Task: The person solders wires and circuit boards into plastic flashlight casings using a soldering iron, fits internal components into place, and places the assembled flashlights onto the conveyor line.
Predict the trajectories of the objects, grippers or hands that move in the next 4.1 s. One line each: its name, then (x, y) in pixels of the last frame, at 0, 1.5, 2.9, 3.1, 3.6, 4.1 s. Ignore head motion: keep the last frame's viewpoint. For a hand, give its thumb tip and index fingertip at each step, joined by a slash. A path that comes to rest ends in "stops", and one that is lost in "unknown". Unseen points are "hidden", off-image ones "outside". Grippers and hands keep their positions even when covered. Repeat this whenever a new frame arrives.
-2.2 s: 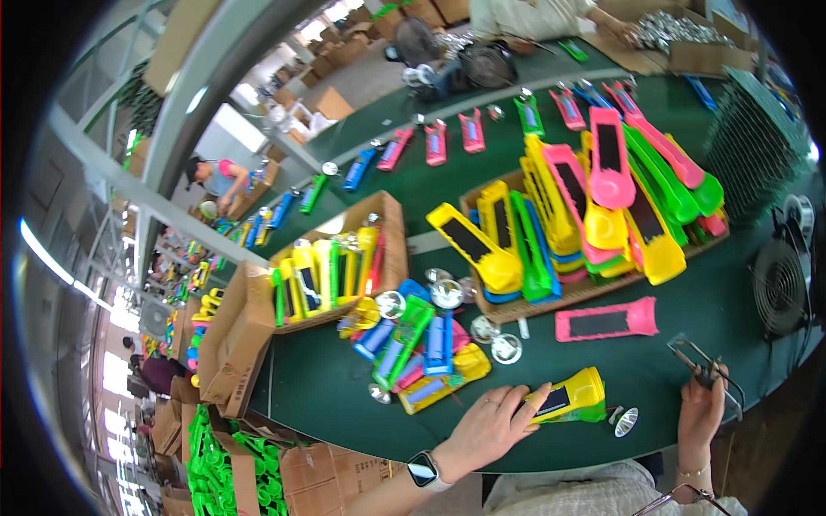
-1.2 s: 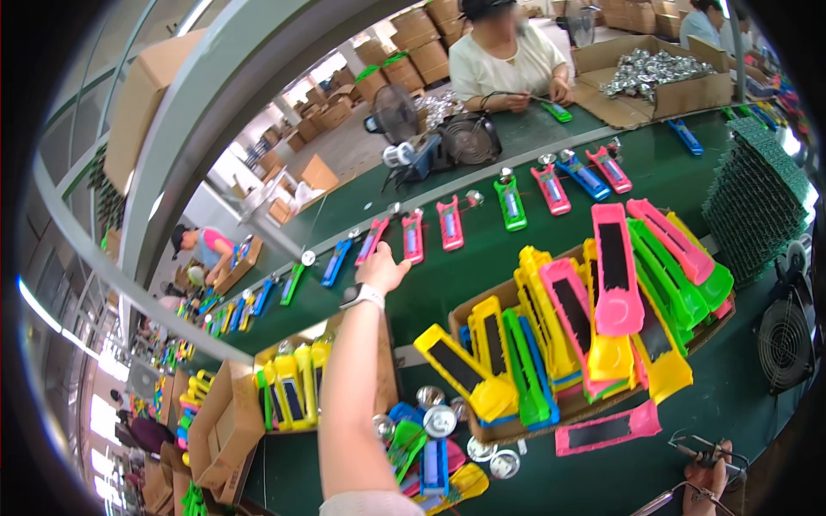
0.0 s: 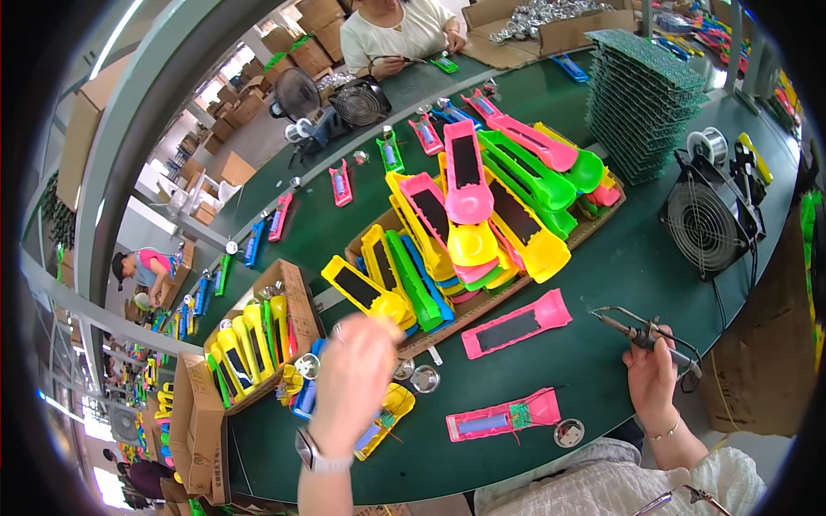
soldering iron: (641, 338) (641, 334) (571, 375) (569, 376) (608, 346) (612, 338)
yellow flashlight cover with solar panel: (365, 292) (521, 364) stops
left hand: (394, 359)/(401, 340) (541, 408)/(536, 399) (476, 402)/(482, 393) stops
right hand: (660, 340)/(657, 333) (663, 335)/(655, 330) (562, 386)/(570, 373) (561, 386)/(568, 373) (619, 343)/(618, 337) (633, 332)/(627, 327)

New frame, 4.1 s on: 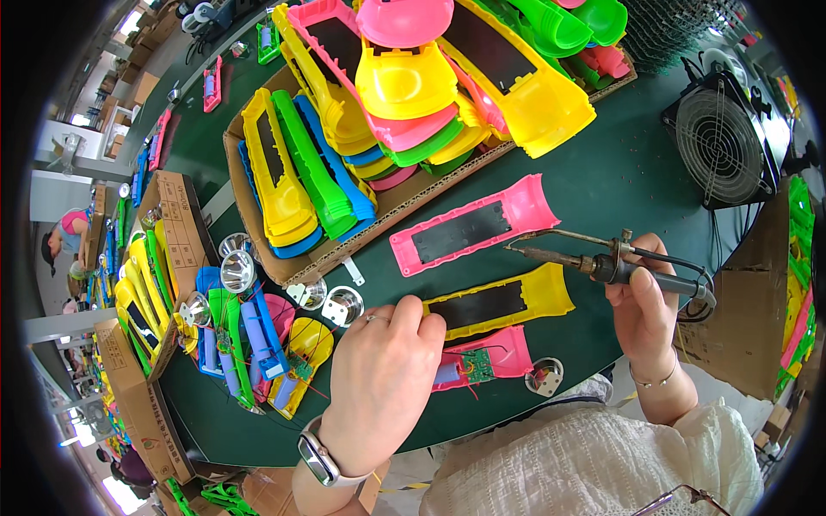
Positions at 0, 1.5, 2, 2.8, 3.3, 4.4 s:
soldering iron: (610, 268) (594, 307) (588, 310) (610, 290) (608, 291) (583, 373)
left hand: (414, 347)/(423, 335) (453, 333)/(454, 327) (454, 332)/(455, 326) (458, 332)/(459, 327) (457, 336)/(456, 330) (455, 389)/(454, 384)
right hand: (645, 269)/(628, 255) (598, 311)/(600, 295) (590, 317)/(594, 301) (634, 284)/(619, 274) (633, 286)/(618, 274) (601, 381)/(599, 363)

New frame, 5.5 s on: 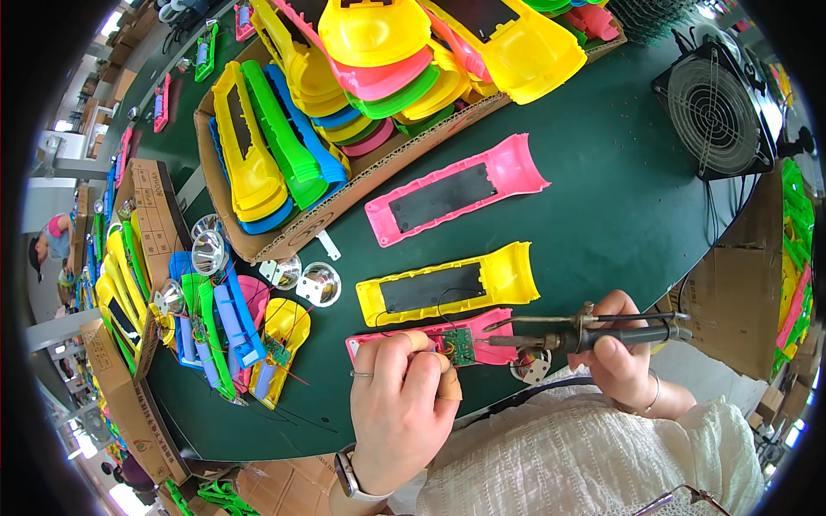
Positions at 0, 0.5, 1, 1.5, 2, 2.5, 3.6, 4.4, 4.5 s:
soldering iron: (581, 339) (597, 316) (603, 300) (584, 328) (567, 333) (619, 273) (622, 227) (621, 254) (624, 262)
pink flashlight casing with battery and circuit board: (438, 342) (438, 342) (438, 342) (438, 342) (438, 342) (438, 342) (413, 308) (162, 282) (162, 282)
yellow flashlight cover with solar panel: (447, 285) (447, 285) (447, 285) (447, 285) (447, 285) (447, 285) (381, 317) (136, 249) (136, 249)
green flashlight casing with battery and circuit board: (205, 53) (205, 53) (205, 53) (205, 53) (205, 53) (205, 53) (205, 53) (205, 53) (129, 45)
left hand: (437, 372)/(436, 371) (436, 361)/(433, 355) (410, 417)/(416, 411) (436, 378)/(446, 373) (438, 376)/(443, 372) (439, 375)/(444, 369) (384, 364)/(351, 322) (186, 102)/(165, 100) (192, 102)/(169, 102)
right hand: (603, 344)/(593, 325) (627, 319)/(611, 299) (636, 305)/(618, 286) (598, 337)/(596, 316) (572, 344)/(577, 324) (644, 269)/(625, 261) (653, 239)/(641, 217) (653, 265)/(645, 238) (655, 271)/(646, 245)

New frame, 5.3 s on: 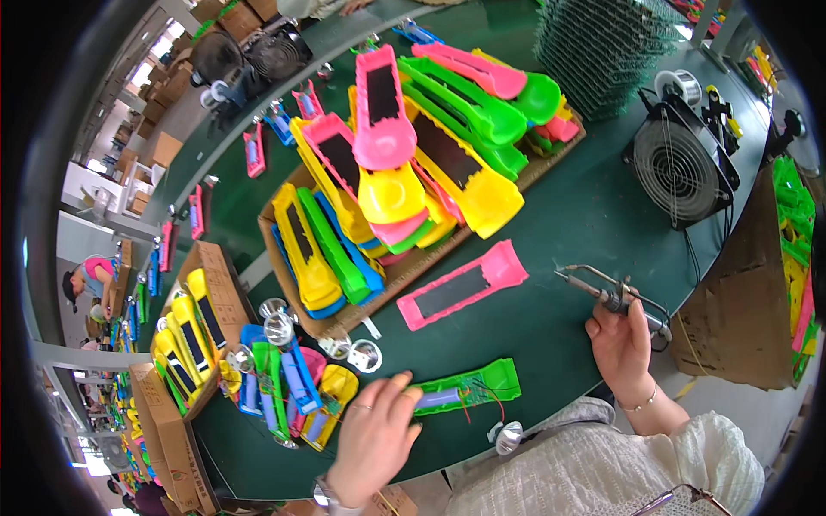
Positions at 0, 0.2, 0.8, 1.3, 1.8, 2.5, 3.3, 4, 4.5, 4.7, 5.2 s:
soldering iron: (616, 301) (609, 299) (592, 329) (548, 340) (534, 343) (532, 344) (575, 310) (583, 300) (581, 300) (553, 307) (578, 326)
pink flashlight cover with solar panel: (462, 288) (462, 288) (485, 328) (489, 337) (489, 337) (489, 337) (489, 337) (489, 337) (489, 337) (480, 339) (452, 344)
left hand: (418, 431)/(417, 398) (433, 354)/(432, 322) (440, 381)/(436, 372) (425, 364)/(427, 358) (421, 364)/(426, 357) (421, 367)/(426, 360) (423, 365)/(426, 359) (475, 395)/(479, 387) (466, 392)/(462, 380) (471, 370)/(471, 365) (455, 362)/(455, 357)
right hand: (634, 304)/(630, 299) (631, 302)/(624, 296) (616, 329)/(603, 316) (547, 346)/(553, 332) (524, 355)/(533, 335) (521, 358)/(529, 339) (594, 308)/(590, 298) (609, 296)/(597, 286) (606, 296)/(595, 286) (574, 306)/(564, 296) (602, 317)/(591, 306)

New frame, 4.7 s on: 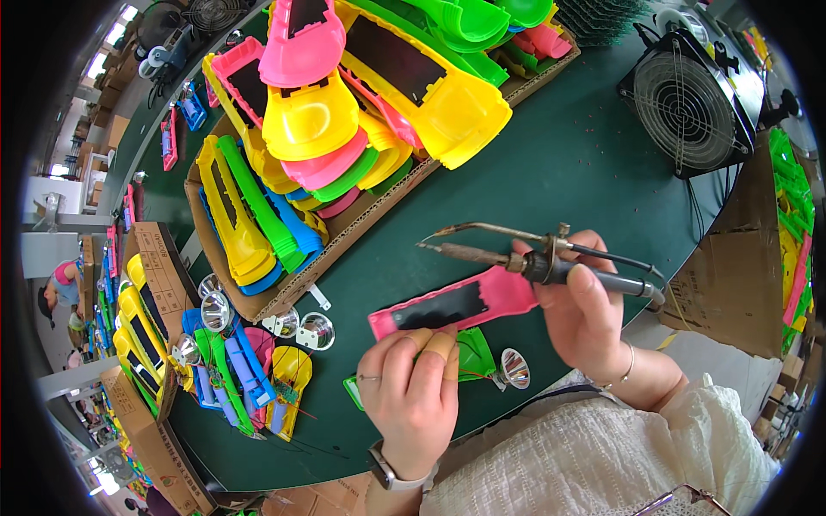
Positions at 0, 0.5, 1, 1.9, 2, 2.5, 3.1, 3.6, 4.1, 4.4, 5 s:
soldering iron: (549, 267) (578, 290) (554, 306) (559, 297) (555, 303) (554, 303) (569, 295) (599, 303) (561, 378) (545, 386) (539, 380)
pink flashlight cover with solar panel: (454, 306) (419, 316) stops
left hand: (446, 345)/(445, 342) (426, 336)/(425, 331) (421, 338)/(418, 333) (420, 339)/(420, 333) (420, 340)/(420, 334) (419, 339)/(420, 333) (418, 339)/(416, 334) (413, 411)/(424, 411) (431, 393)/(427, 393) (425, 395)/(421, 394) (424, 397)/(422, 399)
right hand: (577, 268)/(561, 253) (611, 283)/(592, 264) (562, 313)/(569, 294) (567, 303)/(572, 284) (562, 308)/(568, 288) (559, 313)/(565, 292) (587, 298)/(584, 279) (631, 307)/(615, 283) (581, 397)/(589, 361) (548, 405)/(566, 375) (543, 394)/(560, 368)

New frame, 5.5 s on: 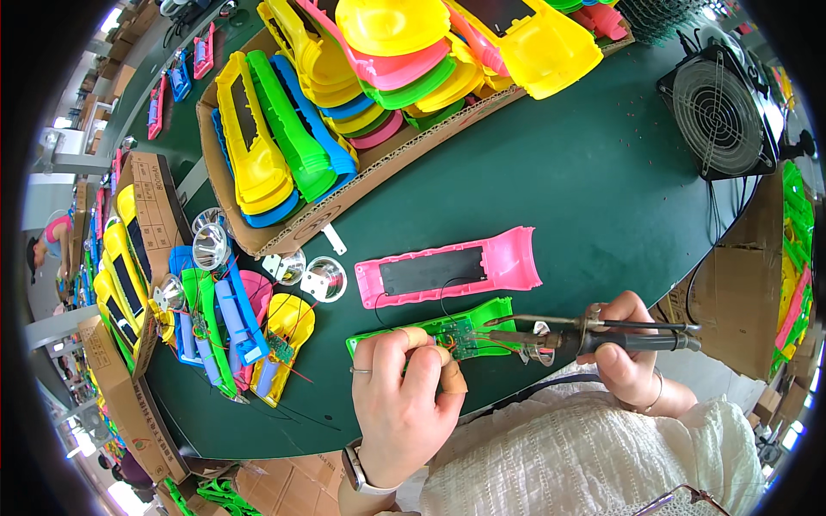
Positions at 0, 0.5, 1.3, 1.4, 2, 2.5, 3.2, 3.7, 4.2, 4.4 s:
soldering iron: (583, 339) (613, 296) (583, 323) (576, 323) (566, 319) (623, 252) (639, 232) (626, 219) (621, 223) (631, 236)
pink flashlight cover with solar panel: (448, 270) (448, 270) (448, 270) (448, 270) (448, 270) (448, 270) (456, 300) (430, 329) (129, 243) (120, 221)
green flashlight casing with battery and circuit board: (439, 332) (439, 332) (439, 332) (439, 332) (439, 332) (439, 332) (439, 332) (455, 334) hidden hidden
left hand: (436, 364)/(438, 366) (440, 358)/(433, 347) (435, 365)/(442, 366) (433, 364)/(441, 365) (430, 370)/(448, 361) (431, 366)/(441, 362) (427, 314)/(422, 290) (426, 366)/(414, 313) (147, 255)/(123, 260) (159, 135)/(142, 141)
right hand: (601, 353)/(601, 330) (644, 303)/(628, 281) (603, 330)/(600, 302) (594, 328)/(592, 303) (575, 324)/(575, 308) (652, 251)/(630, 241) (669, 239)/(657, 227) (656, 232)/(646, 214) (649, 230)/(641, 221) (655, 239)/(647, 225)

